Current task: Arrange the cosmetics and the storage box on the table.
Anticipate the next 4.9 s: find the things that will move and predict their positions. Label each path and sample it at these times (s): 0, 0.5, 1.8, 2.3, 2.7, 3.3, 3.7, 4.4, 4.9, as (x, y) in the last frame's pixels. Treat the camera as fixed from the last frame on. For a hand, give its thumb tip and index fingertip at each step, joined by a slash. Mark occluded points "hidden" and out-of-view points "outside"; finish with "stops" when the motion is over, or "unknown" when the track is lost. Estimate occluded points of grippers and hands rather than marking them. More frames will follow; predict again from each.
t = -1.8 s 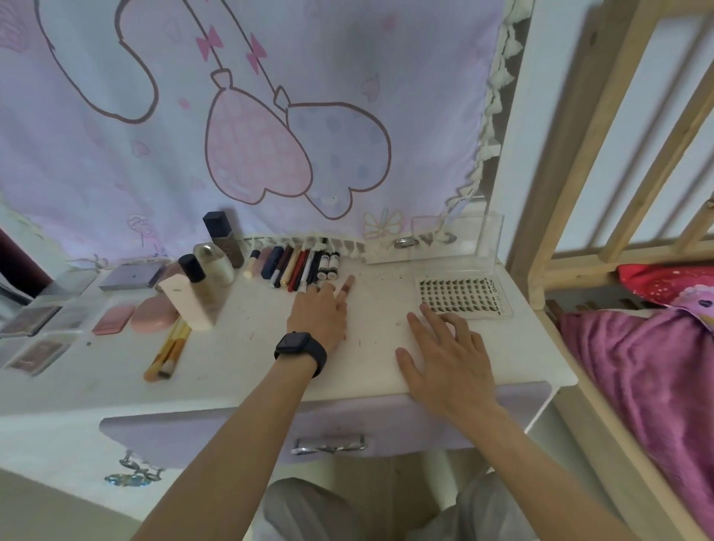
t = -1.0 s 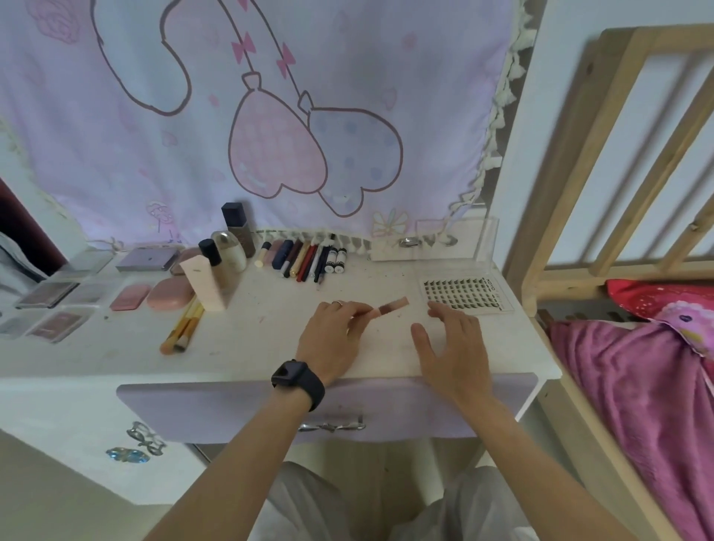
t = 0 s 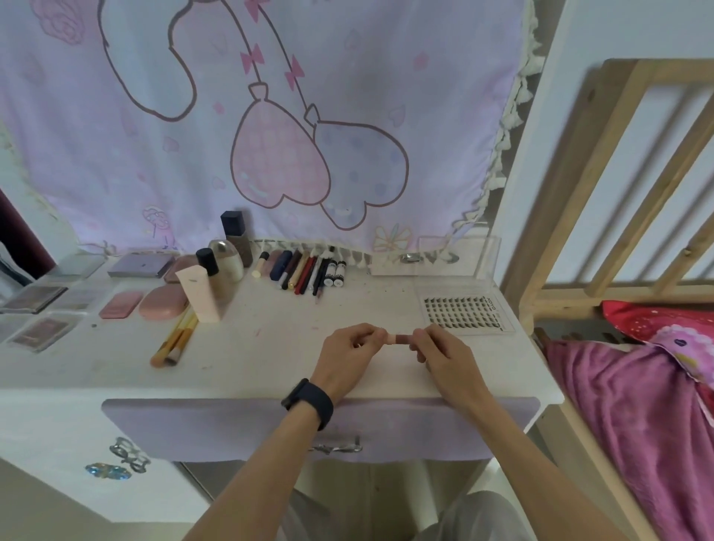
pink lip gloss cap with wand: (406, 339) (407, 342) (419, 335) (419, 326) (422, 323) (425, 323) (430, 321) (441, 323) (448, 333)
left hand: (384, 327)/(393, 339) (381, 330)/(390, 339) (377, 327)/(392, 337) (370, 321)/(386, 335) (369, 319)/(385, 334) stops
right hand: (417, 330)/(408, 350) (421, 319)/(410, 348) (426, 325)/(426, 320) (425, 320)/(422, 318) (427, 322)/(425, 315) (430, 307)/(426, 315) (437, 321)/(434, 314) (447, 326)/(444, 317) (455, 342)/(454, 330)

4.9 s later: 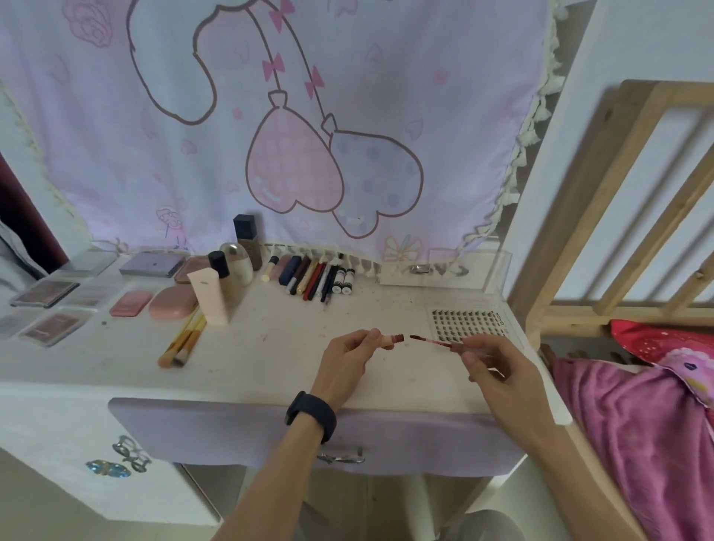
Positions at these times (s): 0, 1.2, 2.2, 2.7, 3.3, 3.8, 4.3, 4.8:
peach lip gloss tube: (386, 340) (414, 341) (429, 359) (429, 360) (430, 363) stops
pink lip gloss cap with wand: (457, 347) (460, 361) (439, 374) (439, 375) (443, 378) (440, 371) stops
small white lip tint bottle: (348, 287) (348, 287) (348, 287) (348, 287) (348, 287) (348, 287) (353, 295) (358, 303)
black lip tint cap with wand: (350, 273) (350, 273) (350, 273) (350, 273) (350, 273) (350, 273) (350, 273) (364, 299)
left hand: (374, 327)/(391, 343) (416, 330)/(402, 349) (431, 347)/(419, 369) (432, 351)/(420, 368) (432, 352)/(421, 369) (404, 337)/(398, 339) (358, 291)/(350, 278) (363, 297)/(350, 307)
right hand: (464, 357)/(465, 345) (459, 367)/(454, 369) (435, 375)/(435, 370) (433, 384)/(433, 366) (437, 385)/(435, 369) (471, 389)/(470, 373) (476, 381)/(472, 365) (478, 382)/(475, 364)

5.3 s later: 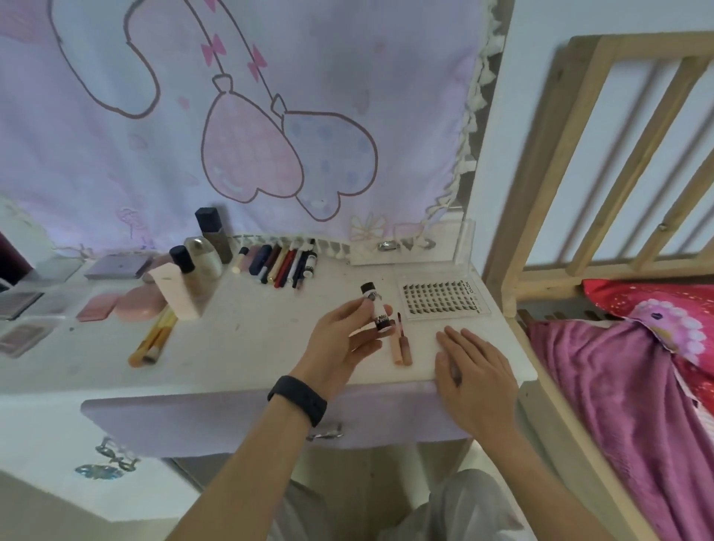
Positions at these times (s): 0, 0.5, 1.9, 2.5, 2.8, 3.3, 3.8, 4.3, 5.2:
small white lip tint bottle: (380, 316) (371, 347) (385, 359) (386, 356) (389, 357) (385, 349) (382, 346) (372, 342) (392, 294)
black lip tint cap with wand: (369, 291) (402, 339) (403, 360) (402, 356) (407, 359) (413, 348) (423, 339) (426, 337) (460, 325)
left hand: (371, 302)/(384, 305) (393, 344)/(395, 329) (377, 328)/(380, 374) (382, 324)/(378, 368) (380, 325)/(382, 367) (378, 322)/(376, 365) (374, 317)/(382, 363) (364, 318)/(371, 360) (389, 294)/(392, 298)
right hand: (445, 353)/(443, 338) (422, 334)/(416, 337) (404, 337)/(398, 352) (400, 350)/(402, 349) (406, 344)/(403, 356) (409, 348)/(405, 338) (422, 346)/(414, 330) (423, 347)/(414, 329) (459, 331)/(456, 321)

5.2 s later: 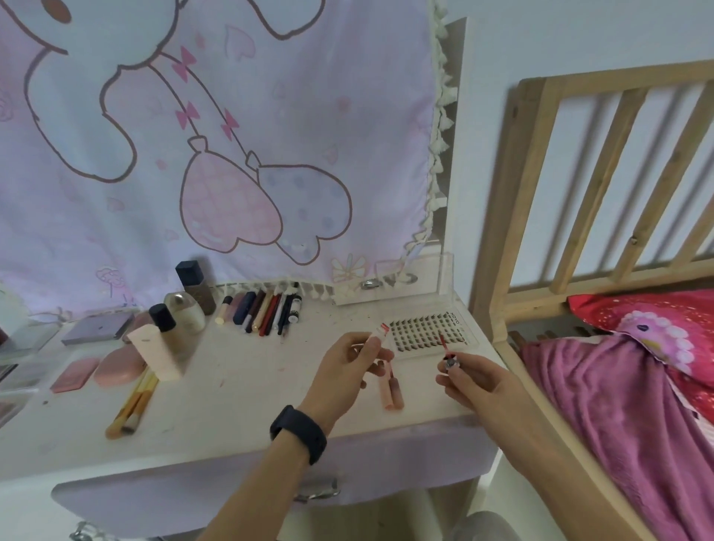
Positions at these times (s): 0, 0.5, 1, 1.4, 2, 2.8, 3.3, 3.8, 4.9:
small white lip tint bottle: (378, 336) (406, 326) (408, 352) stops
black lip tint cap with wand: (451, 360) (439, 349) (426, 355) (422, 355) stops
small white lip tint bottle: (295, 315) (295, 315) (295, 315) (295, 315) (295, 315) (295, 315) (295, 315) (307, 329) (361, 394)
black lip tint cap with wand: (297, 300) (297, 300) (297, 300) (297, 300) (297, 300) (297, 300) (297, 300) (319, 323) (390, 392)
left hand: (375, 336)/(380, 339) (409, 327)/(406, 329) (414, 351)/(405, 346) (414, 351)/(403, 349) (414, 351)/(402, 348) (283, 341)/(284, 327) (297, 320)/(298, 302) (304, 326)/(302, 324) (363, 392)/(373, 381)
right hand: (450, 368)/(446, 356) (435, 357)/(439, 347) (425, 359)/(429, 351) (421, 355)/(425, 354) (419, 356)/(423, 359) (334, 410)/(331, 391) (304, 406)/(310, 382) (305, 407)/(310, 383) (389, 373)/(383, 396)

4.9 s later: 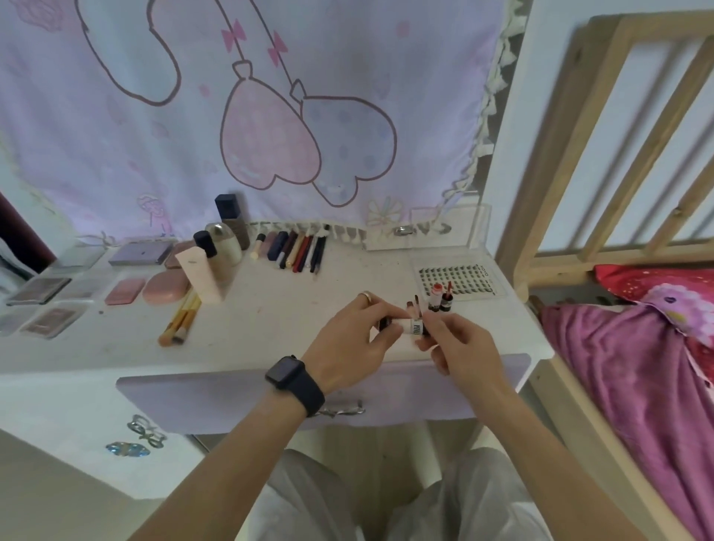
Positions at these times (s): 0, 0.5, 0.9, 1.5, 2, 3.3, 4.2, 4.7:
small white lip tint bottle: (396, 325) (422, 348) (416, 354) (411, 357) (413, 351) (402, 331) (392, 324) (394, 291)
black lip tint cap with wand: (421, 327) (427, 342) (433, 354) (427, 359) (429, 353) (432, 325) (448, 327) (485, 319)
left hand: (398, 322)/(408, 314) (423, 320)/(407, 363) (411, 331)/(392, 368) (403, 328)/(388, 365) (404, 324)/(389, 361) (391, 305)/(397, 347) (378, 302)/(388, 343) (396, 290)/(400, 298)
right hand: (425, 307)/(417, 327) (444, 325)/(442, 363) (424, 359)/(435, 350) (424, 338)/(420, 349) (428, 337)/(422, 352) (433, 317)/(428, 319) (440, 336)/(437, 319) (496, 321)/(479, 318)

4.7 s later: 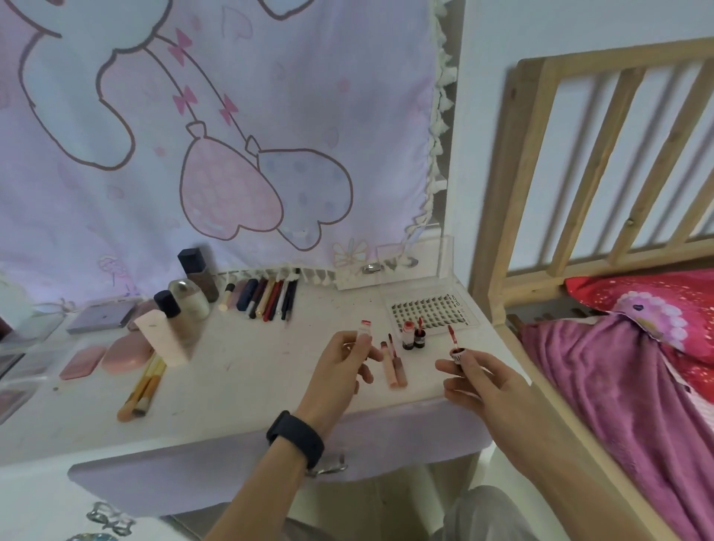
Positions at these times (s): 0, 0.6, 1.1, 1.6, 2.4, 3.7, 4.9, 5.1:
small white lip tint bottle: (364, 334) (416, 343) (416, 345) (415, 347) stops
black lip tint cap with wand: (457, 354) (439, 347) (427, 347) stops
thin black makeup pencil: (291, 296) (291, 296) (291, 296) (291, 296) (291, 296) (283, 340) (328, 381) (329, 387)
left hand: (365, 334)/(371, 341) (423, 342)/(415, 342) (426, 346)/(409, 344) (427, 350)/(409, 351) (296, 345)/(298, 333) (233, 352)/(240, 353) (352, 371)/(360, 367) (359, 376)/(368, 371)
right hand: (467, 356)/(451, 353) (436, 349)/(437, 346) (425, 350)/(427, 346) (427, 351)/(427, 346) (351, 404)/(346, 384) (314, 383)/(321, 350) (372, 345)/(392, 396) (380, 353)/(403, 402)

